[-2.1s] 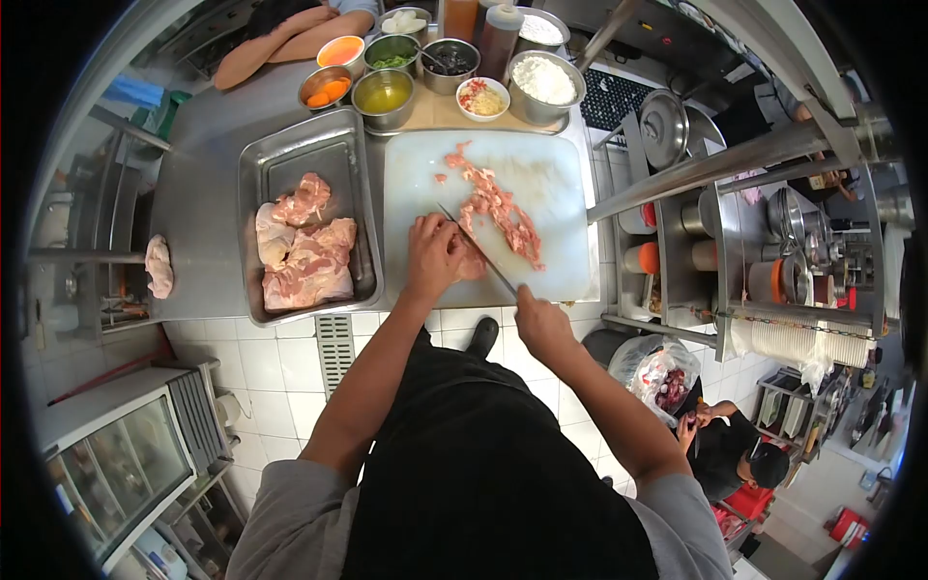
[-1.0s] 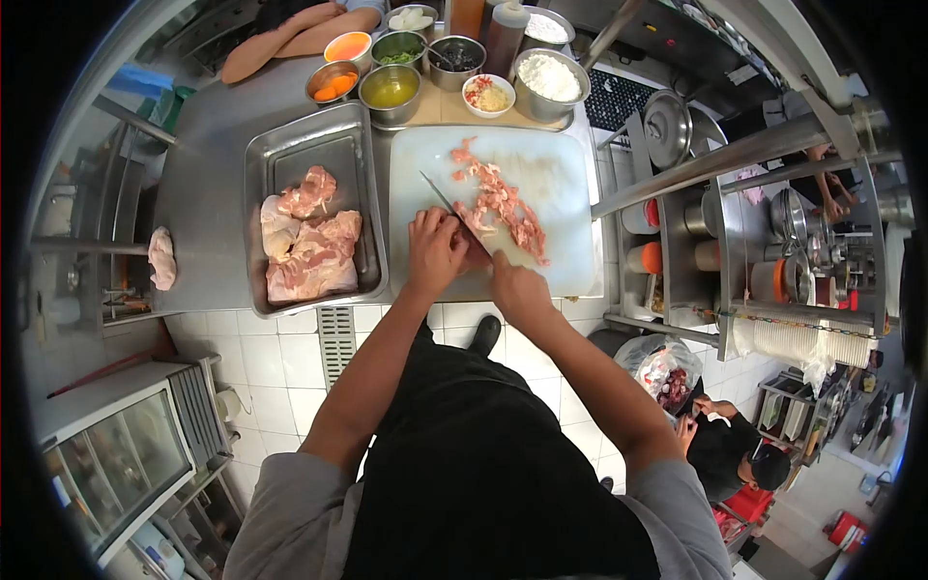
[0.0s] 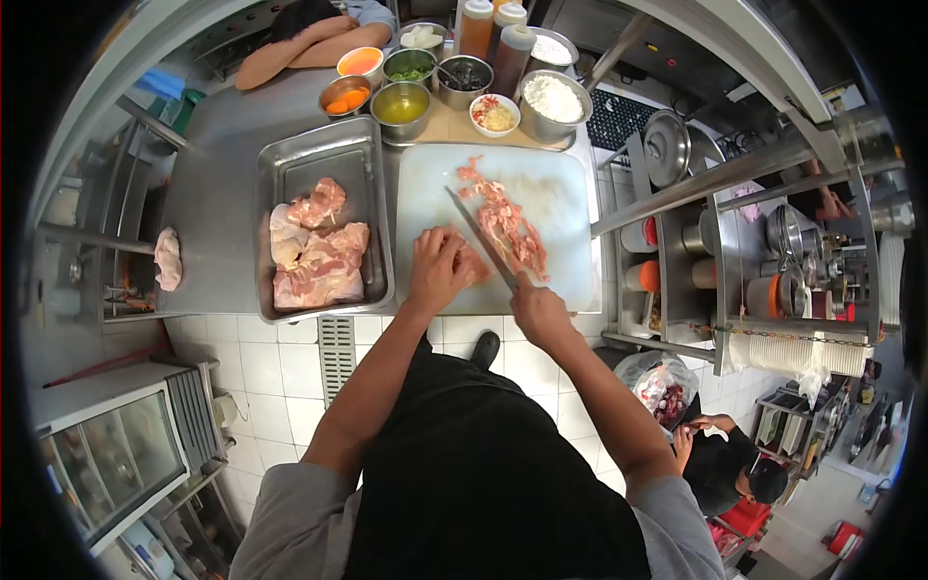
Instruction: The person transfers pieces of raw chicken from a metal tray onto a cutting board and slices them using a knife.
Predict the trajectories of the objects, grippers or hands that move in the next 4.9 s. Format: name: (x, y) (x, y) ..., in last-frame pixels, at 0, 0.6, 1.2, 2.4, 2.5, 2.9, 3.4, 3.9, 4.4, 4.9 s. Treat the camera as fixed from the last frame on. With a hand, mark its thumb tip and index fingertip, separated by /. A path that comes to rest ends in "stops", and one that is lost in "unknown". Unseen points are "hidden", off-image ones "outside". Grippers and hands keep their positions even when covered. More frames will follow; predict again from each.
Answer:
kitchen knife with orange handle: (496, 258) (486, 270) (497, 283) (463, 237) (462, 238) (484, 272) (527, 235) (556, 225) (496, 261) (502, 283)
left hand: (465, 258)/(461, 242) (462, 257)/(463, 240) (463, 256)/(462, 240) (456, 256)/(456, 249) (456, 257)/(455, 250) (461, 257)/(461, 244) (454, 255)/(437, 233) (481, 236)/(467, 239) (460, 257)/(456, 239) (472, 267)/(466, 250)
right hand: (516, 297)/(524, 285) (509, 310)/(513, 288) (517, 321)/(524, 308) (480, 276)/(484, 255) (480, 271)/(485, 251) (501, 312)/(510, 296) (545, 262)/(548, 249) (569, 267)/(570, 272) (515, 295)/(522, 287) (524, 314)/(530, 306)

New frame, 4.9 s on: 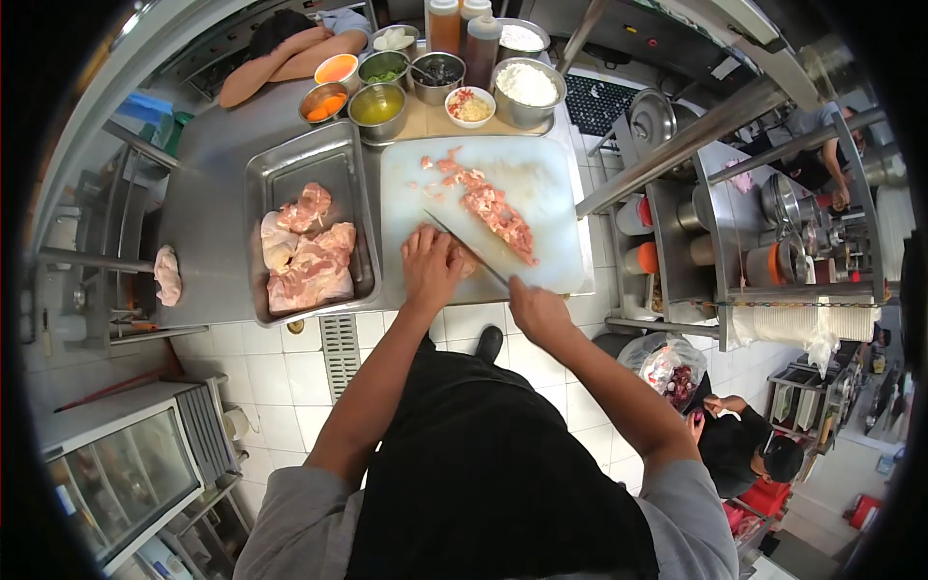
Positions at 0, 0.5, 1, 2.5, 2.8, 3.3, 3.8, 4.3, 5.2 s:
kitchen knife with orange handle: (489, 270) (458, 227) (479, 266) (465, 256) (469, 236) (487, 294) (473, 229) (514, 231) (458, 236)
left hand: (456, 256)/(449, 239) (453, 259)/(448, 243) (452, 261)/(448, 244) (449, 260)/(445, 246) (447, 262)/(443, 247) (448, 263)/(444, 248) (439, 251)/(430, 233) (456, 246)/(449, 242) (446, 244)/(445, 235)
right hand: (513, 299)/(519, 290) (477, 251)/(481, 241) (504, 304)/(507, 290) (484, 289)/(490, 278) (488, 272)/(494, 262) (514, 337)/(518, 319) (493, 262)/(497, 252) (528, 261)/(530, 253) (476, 271)/(481, 257)

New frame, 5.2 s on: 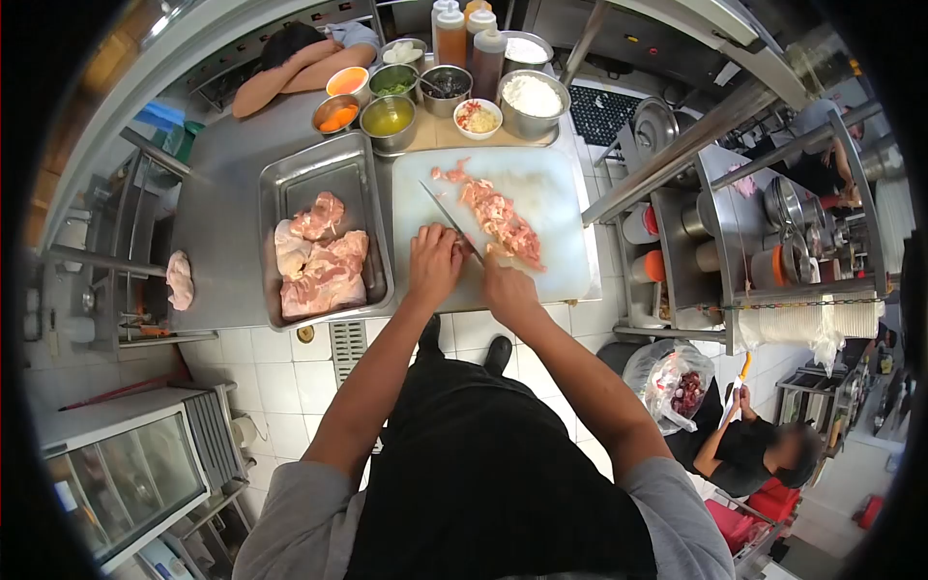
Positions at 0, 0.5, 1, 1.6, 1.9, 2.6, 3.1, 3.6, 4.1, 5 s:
kitchen knife with orange handle: (468, 244) (472, 236) (465, 245) (460, 228) (452, 237) (458, 229) (486, 286) (453, 233) (482, 290) (503, 247)
small raw chicken fillet: (458, 254) (458, 252) (457, 255) (452, 252) (452, 258) (449, 258) (448, 267) (444, 266) (446, 270) (460, 268)
left hand: (457, 251)/(455, 242) (458, 251)/(455, 240) (456, 253)/(453, 242) (453, 254)/(453, 239) (446, 255)/(444, 242) (441, 252)/(438, 240) (440, 254)/(439, 242) (434, 254)/(432, 243) (439, 253)/(435, 244) (455, 270)/(451, 262)
right hand: (486, 277)/(490, 264) (487, 262)/(489, 249) (487, 279)/(492, 266) (480, 251)/(480, 228) (474, 272)/(478, 260) (474, 259)/(476, 236) (514, 328)/(518, 310) (472, 261)/(476, 247) (506, 328)/(511, 310) (521, 272)/(523, 264)

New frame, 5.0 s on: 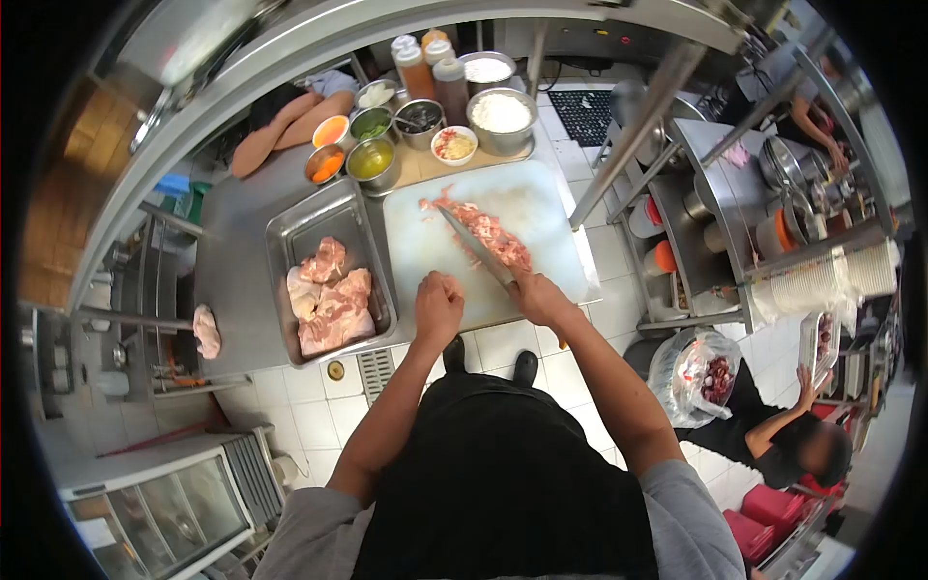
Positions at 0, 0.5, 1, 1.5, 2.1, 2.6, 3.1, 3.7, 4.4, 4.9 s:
kitchen knife with orange handle: (493, 264) (504, 271) (464, 277) (472, 278) (468, 286) (461, 272) (466, 286) (462, 265) (500, 318) (451, 275)
left hand: (452, 293)/(445, 286) (447, 273)/(446, 257) (462, 289)/(457, 277) (461, 289)/(456, 279) (457, 291)/(452, 278) (456, 292)/(451, 281) (454, 292)/(451, 281) (450, 290)/(447, 280) stops
right hand: (513, 285)/(515, 277) (523, 302)/(530, 294) (492, 307)/(495, 295) (498, 309)/(500, 294) (497, 319)/(501, 306) (486, 295)/(487, 279) (493, 322)/(495, 301) (481, 294)/(484, 277) (527, 353)/(530, 341) (475, 302)/(480, 291)

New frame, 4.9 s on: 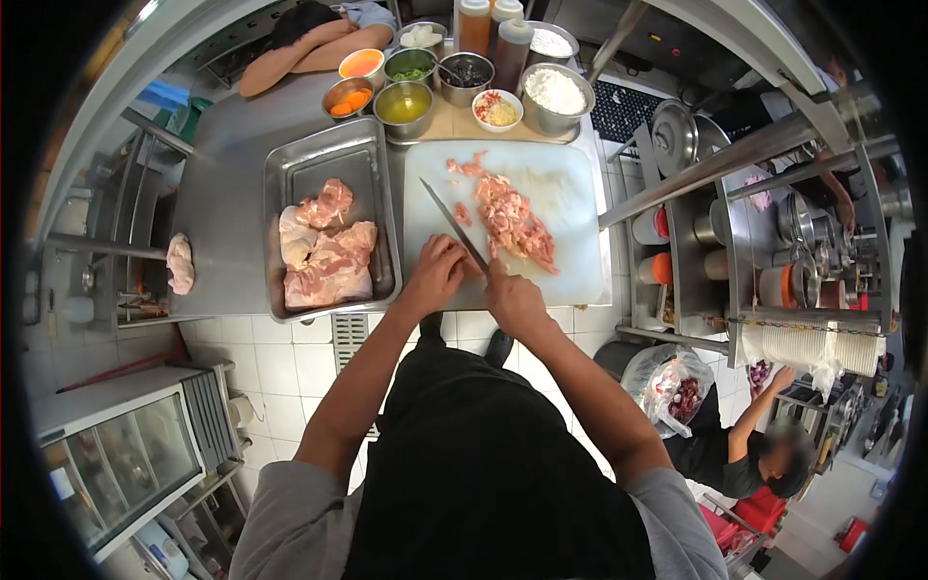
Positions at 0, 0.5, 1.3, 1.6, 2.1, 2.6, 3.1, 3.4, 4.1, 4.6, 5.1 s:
kitchen knife with orange handle: (471, 249) (508, 306) (480, 272) (500, 298) (475, 253) (480, 275) (472, 261) (473, 260) (483, 280) (485, 278) (525, 233)
left hand: (459, 267)/(463, 256) (462, 268)/(462, 261) (463, 272)/(463, 263) (462, 272)/(462, 262) (461, 272)/(462, 263) (463, 274)/(464, 267) (460, 273)/(462, 264) (458, 279)/(459, 271) (469, 280)/(467, 274) (468, 280)/(467, 273) (496, 237)/(500, 230)
right hand: (491, 284)/(498, 273) (529, 346)/(535, 333) (501, 311)/(507, 297) (522, 341)/(528, 323) (495, 288)/(502, 272) (499, 317)/(506, 304) (495, 296)/(500, 280) (495, 301)/(502, 286) (507, 324)/(513, 314) (509, 317)/(514, 307) (543, 262)/(550, 258)

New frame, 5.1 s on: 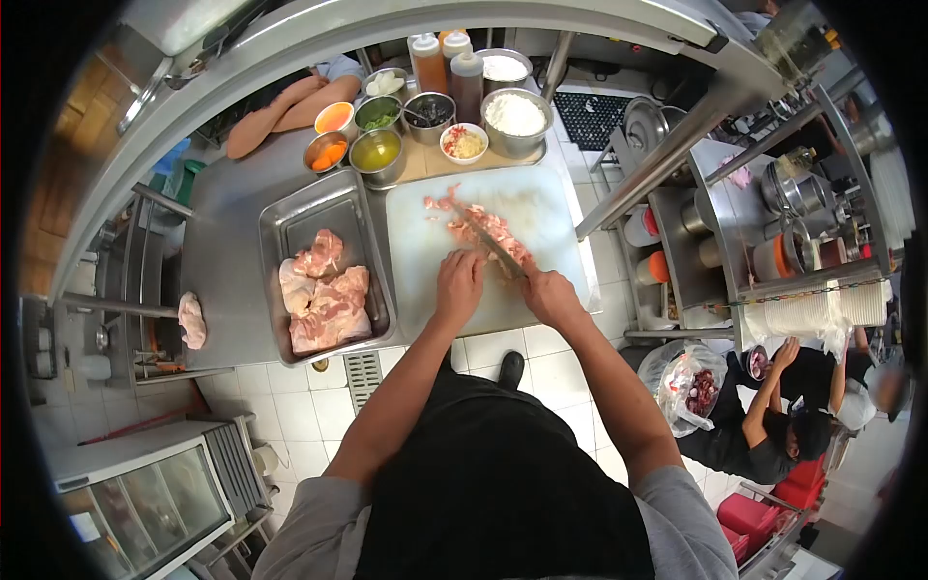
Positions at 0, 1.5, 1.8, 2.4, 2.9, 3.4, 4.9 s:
kitchen knife with orange handle: (503, 255) (551, 249) (532, 251) (499, 303) (505, 302) (527, 309) (553, 294)
pile of sliced chicken strips: (494, 235) (527, 236) stops
raw chicken thigh piece: (319, 254) (319, 254) (321, 252) (321, 249) (310, 249) (411, 246) (484, 261)
left hand: (476, 263)/(479, 256) (448, 187)/(458, 179) (322, 256)/(320, 243) (316, 246)/(318, 239) (300, 238)/(306, 228) (409, 240)/(416, 233) (492, 251)/(484, 238)
right hand: (525, 281)/(531, 275) (569, 278)/(572, 278) (557, 283)/(562, 288) (517, 332)/(525, 339) (525, 337)/(530, 343) (541, 342)/(546, 350) (564, 332)/(568, 342)

